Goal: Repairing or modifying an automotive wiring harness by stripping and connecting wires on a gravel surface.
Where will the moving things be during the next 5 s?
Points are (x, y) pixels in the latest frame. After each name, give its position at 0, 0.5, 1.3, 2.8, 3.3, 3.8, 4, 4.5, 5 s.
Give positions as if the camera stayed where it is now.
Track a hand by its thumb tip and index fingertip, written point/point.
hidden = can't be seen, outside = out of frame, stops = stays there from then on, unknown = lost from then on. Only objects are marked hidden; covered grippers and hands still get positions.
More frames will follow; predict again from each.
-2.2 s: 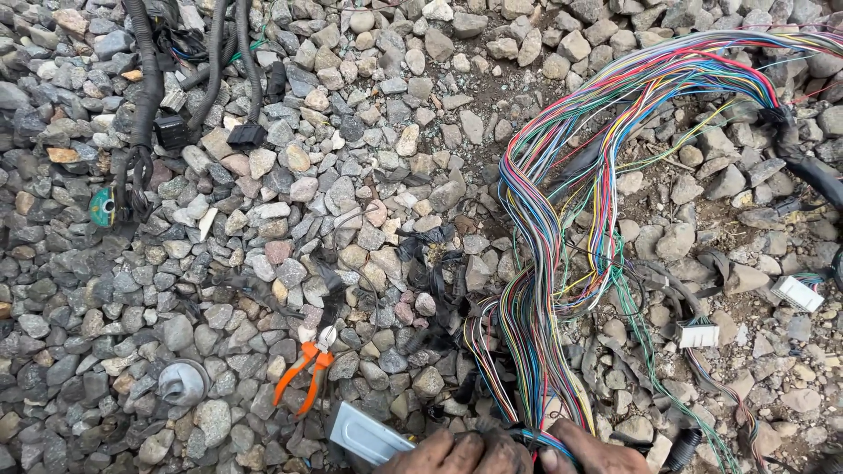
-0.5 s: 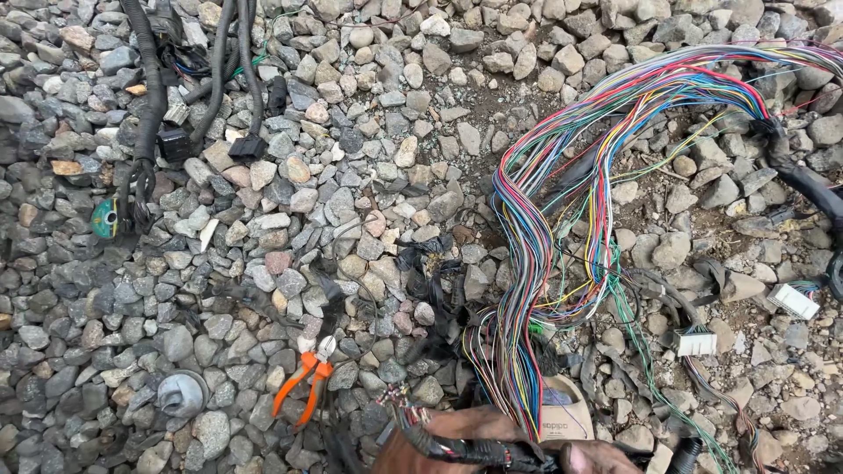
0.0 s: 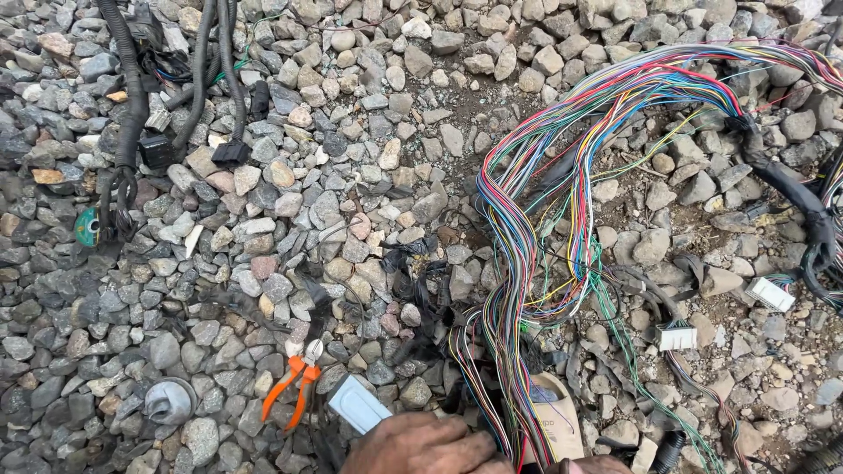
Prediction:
multicolored wiring harness: hidden (520, 250) (522, 253) (501, 252) (530, 254) (525, 255) (525, 253) (516, 251) (512, 249)
gray utility knife: hidden (292, 389) (156, 459) hidden hidden (331, 415) hidden hidden hidden

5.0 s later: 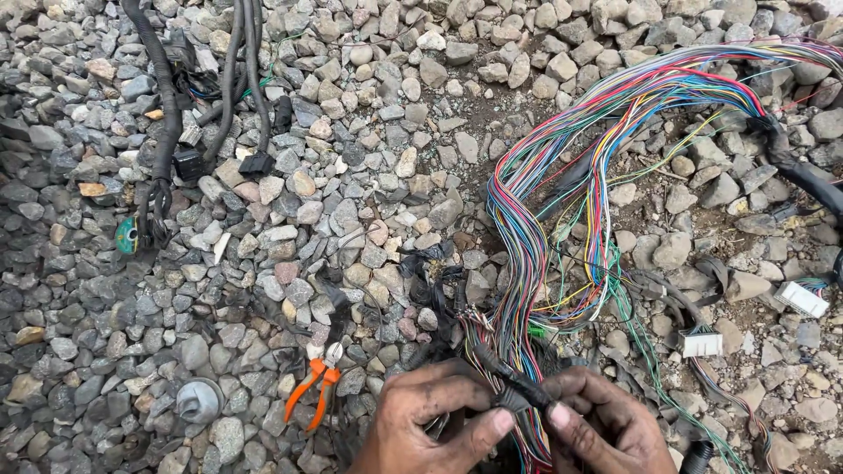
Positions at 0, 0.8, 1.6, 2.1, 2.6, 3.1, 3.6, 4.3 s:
gray utility knife: hidden hidden hidden (116, 456) (362, 387) (375, 391) (383, 420) hidden
strip of black tape: (511, 395) hidden (394, 392) (217, 315) (197, 294) stops
left hand: (504, 426)/(495, 415) (477, 418)/(471, 417) (411, 386)/(410, 392) (237, 311)/(204, 328) (490, 447)/(490, 425) outside/(467, 468) outside/(485, 460) (514, 465)/(520, 465)
right hand: (556, 414)/(549, 395) (566, 457)/(567, 435) (633, 354)/(641, 347) (593, 405)/(586, 374) (547, 459)/(542, 423) outside/(534, 443) outside/(546, 473) outside/(581, 457)

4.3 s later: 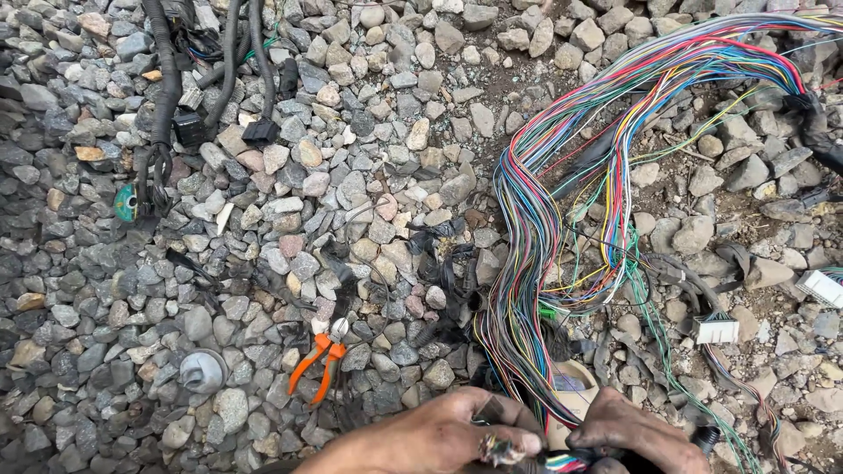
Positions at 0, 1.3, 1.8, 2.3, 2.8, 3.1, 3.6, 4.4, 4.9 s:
gray utility knife: hidden hidden hidden hidden hidden hidden hidden (430, 345) (305, 429)
scrap of black tape: hidden hidden hidden hidden (511, 382) (486, 316) (173, 315) hidden hidden
left hand: (529, 453)/(533, 451) (518, 414)/(519, 387) (470, 404)/(472, 390) (484, 391)/(477, 378) (482, 424)/(463, 407) (450, 323)/(440, 318) (169, 334)/(148, 323) outside (495, 458)/(499, 442)
right hand: (609, 462)/(593, 443) (563, 418)/(567, 378) outside/(547, 436) (548, 446)/(523, 402) (583, 392)/(592, 360) (540, 441)/(529, 407) (559, 449)/(554, 419) outside (592, 407)/(568, 432)

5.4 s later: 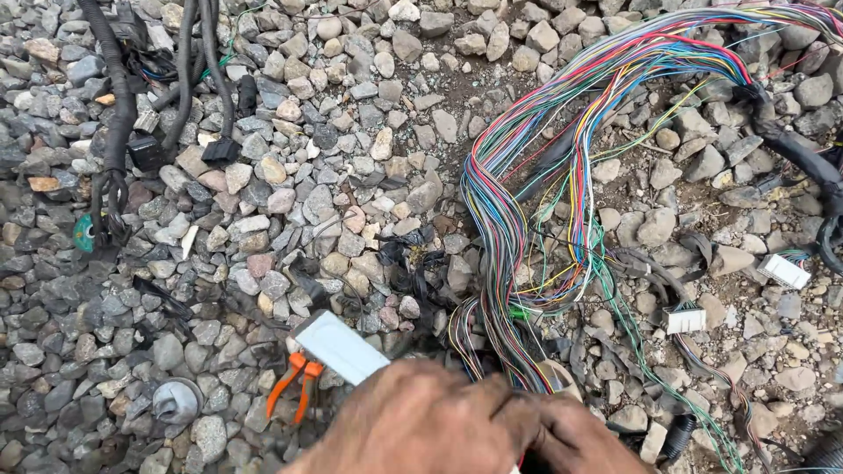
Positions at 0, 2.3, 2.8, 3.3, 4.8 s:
multicolored wiring harness: (503, 237) (473, 229) (494, 246) (481, 245) hidden
gray utility knife: (345, 350) hidden hidden outside hidden
left hand: (494, 437)/(495, 411) (332, 333)/(327, 316) (69, 396)/(59, 388) (362, 453)/(376, 415) unknown
right hand: (500, 448)/(502, 451) (642, 371)/(587, 382) (582, 359)/(549, 350) (442, 468)/(440, 453) (501, 198)/(513, 177)

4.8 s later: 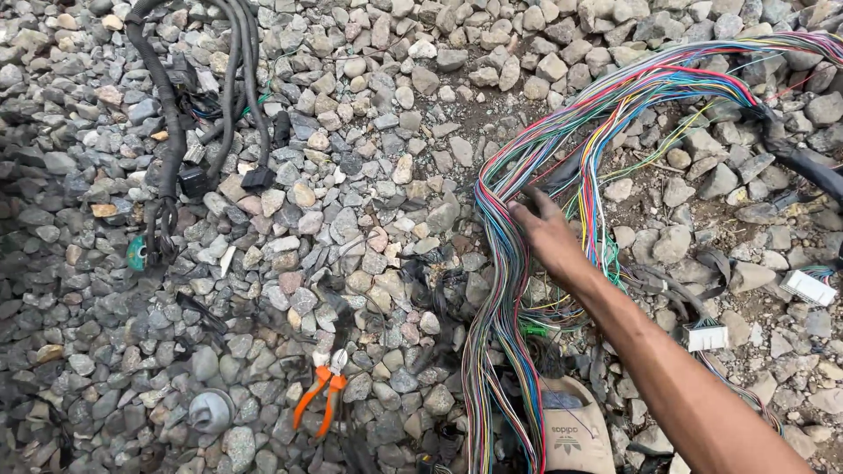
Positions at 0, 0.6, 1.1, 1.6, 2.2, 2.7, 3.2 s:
multicolored wiring harness: hidden (490, 231) (482, 215) (476, 187) (580, 383) (547, 367) outside
gray utility knife: hidden (376, 267) (417, 225) (427, 239) hidden hidden hidden
right hand: (513, 208)/(525, 189) (541, 243)/(530, 205) (585, 264)/(560, 214) (612, 277)/(586, 209) outside/(773, 327) (795, 293)/(671, 279) unknown

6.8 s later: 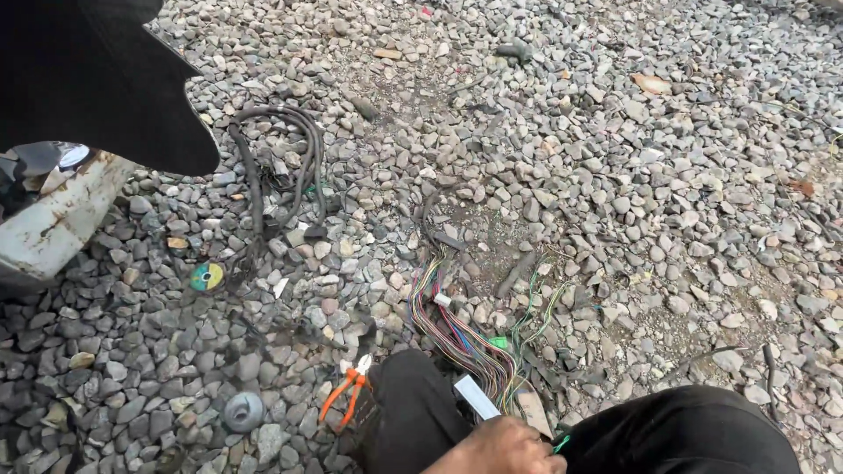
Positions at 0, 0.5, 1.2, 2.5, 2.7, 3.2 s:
multicolored wiring harness: hidden (458, 337) (458, 337) (478, 331) (480, 332) (487, 335)
gray utility knife: (478, 399) (408, 361) (319, 313) (368, 278) stops

